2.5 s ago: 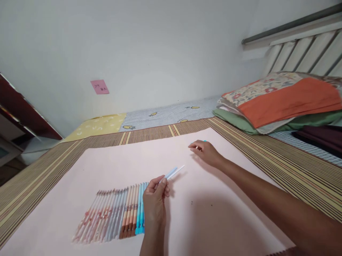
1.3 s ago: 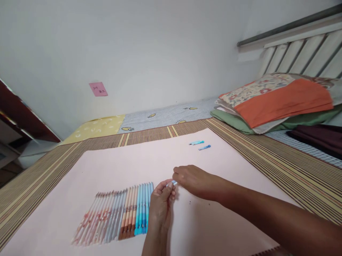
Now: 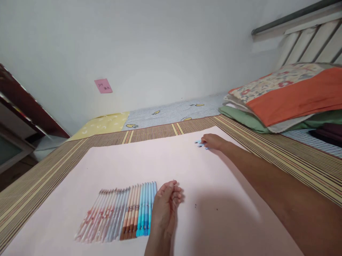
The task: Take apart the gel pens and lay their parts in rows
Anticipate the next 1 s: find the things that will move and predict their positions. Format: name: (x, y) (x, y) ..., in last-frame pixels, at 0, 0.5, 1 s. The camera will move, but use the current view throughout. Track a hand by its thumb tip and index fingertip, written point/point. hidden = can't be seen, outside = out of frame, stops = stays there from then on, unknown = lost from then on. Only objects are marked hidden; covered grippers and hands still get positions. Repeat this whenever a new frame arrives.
right hand: (207, 145)/(203, 145) (217, 142)/(215, 142) (213, 145)/(211, 146)

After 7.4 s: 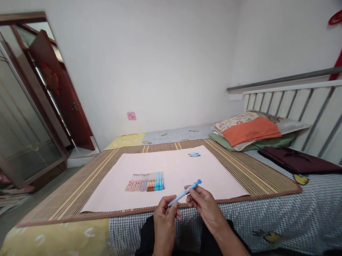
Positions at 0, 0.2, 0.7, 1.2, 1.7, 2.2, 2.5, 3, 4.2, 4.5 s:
light blue pen front barrel: (175, 201) (174, 194) (178, 167) (179, 162) (177, 164) (177, 165) (178, 165) (179, 168) (175, 168) (173, 170)
blue pen rear barrel with knob: (192, 187) (190, 179) (187, 153) (185, 151) (182, 152) (193, 154) (198, 153) stops
white pen refill: hidden hidden hidden hidden hidden (182, 161) (181, 161) (183, 162) (188, 155) (183, 157)
left hand: (178, 201)/(176, 198) (178, 193)/(176, 192) (180, 166)/(180, 167) (174, 159)/(177, 162) (173, 160)/(178, 167) (176, 163)/(177, 167) (177, 165)/(177, 168) (179, 169)/(177, 168) (173, 164)/(175, 170) (172, 164)/(173, 171)
right hand: (189, 188)/(185, 189) (186, 182)/(183, 184) (183, 158)/(183, 162) (182, 156)/(181, 158) (180, 158)/(179, 159) (180, 162)/(180, 163) (179, 163)/(179, 164) (180, 160)/(181, 165) (191, 151)/(190, 152) (185, 153)/(184, 156)

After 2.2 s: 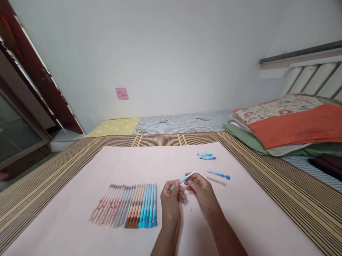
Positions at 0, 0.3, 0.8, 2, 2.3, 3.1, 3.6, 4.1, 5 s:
light blue pen front barrel: (181, 181) (182, 180) (183, 183) (177, 190) (174, 193) (173, 190) (179, 179) (183, 181) (189, 182)
blue pen rear barrel with knob: (220, 175) (233, 178) stops
white pen refill: (191, 174) (187, 173) (191, 176) (207, 172) (195, 174) (200, 170) (192, 180) (188, 176) (193, 181)
left hand: (180, 180)/(180, 185) (181, 182)/(180, 185) (183, 185)/(181, 184) (174, 184)/(177, 194) (172, 184)/(174, 196) (172, 185)/(173, 192) (177, 181)/(177, 179) (183, 183)/(180, 178) (186, 183)/(183, 180)
right hand: (186, 178)/(186, 178) (184, 178)/(183, 177) (187, 174)/(187, 180) (215, 166)/(208, 166) (201, 169)/(197, 172) (211, 168)/(202, 168) (196, 170)/(193, 177) (185, 175)/(184, 174) (196, 173)/(195, 175)

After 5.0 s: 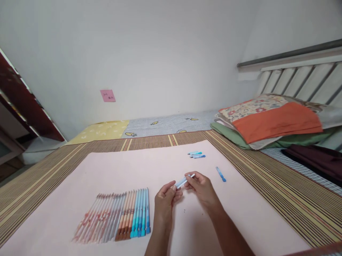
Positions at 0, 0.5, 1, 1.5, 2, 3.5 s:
light blue pen front barrel: (181, 183) (200, 160) (200, 164) (198, 159) stops
blue pen rear barrel with knob: (221, 174) (221, 174) (221, 174) (221, 175) (221, 175) (201, 161)
white pen refill: (185, 181) (202, 160) (202, 164) (199, 159) stops
right hand: (187, 173)/(187, 174) (199, 156)/(204, 156) (205, 162)/(203, 161) (203, 158)/(201, 161) (217, 167)/(221, 169) (205, 161)/(203, 163)

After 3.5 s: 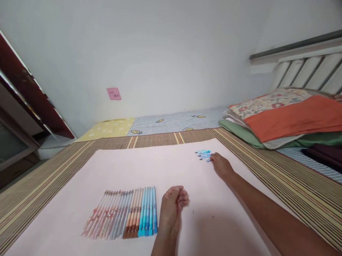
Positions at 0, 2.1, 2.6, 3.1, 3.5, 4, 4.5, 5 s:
light blue pen front barrel: (154, 197) (155, 203) (161, 200) (183, 181) (188, 184) (180, 186) stops
blue pen rear barrel with knob: (155, 221) (161, 214) (173, 203) (201, 178) (202, 178) (199, 174) stops
right hand: (213, 160)/(211, 162) (166, 217)/(163, 214) (176, 201)/(177, 205) (210, 172)/(204, 177) (211, 169)/(204, 175) (193, 175)/(188, 175) (190, 176)/(189, 181) (191, 176)/(191, 183)

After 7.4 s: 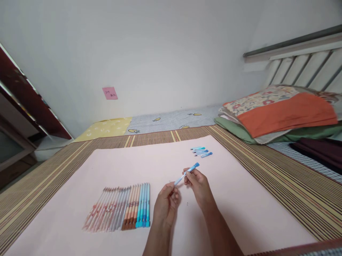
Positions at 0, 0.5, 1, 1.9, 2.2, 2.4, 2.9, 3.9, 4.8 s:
light blue pen front barrel: (178, 181) (177, 182) (157, 175) (169, 178) (175, 182) (174, 183) (173, 180) (177, 180) (210, 160)
blue pen rear barrel with knob: (192, 168) (199, 168) (198, 172) (187, 173) (195, 174) (195, 175) (209, 172) (196, 174) (223, 158)
white pen refill: (183, 176) (183, 176) (160, 168) (174, 172) (181, 176) (182, 178) (190, 173) (186, 175) (213, 160)
left hand: (176, 183)/(173, 186) (175, 184)/(172, 187) (155, 180)/(154, 181) (167, 183)/(165, 180) (175, 185)/(172, 181) (176, 184)/(173, 181) (170, 183)/(171, 181) (180, 181)/(176, 176) (177, 180)/(177, 181)
right hand: (186, 171)/(184, 171) (194, 168)/(193, 168) (192, 171)/(193, 171) (183, 177)/(184, 173) (183, 174)/(183, 174) (184, 172)/(184, 175) (197, 168)/(197, 170) (184, 172)/(184, 174) (213, 154)/(214, 157)

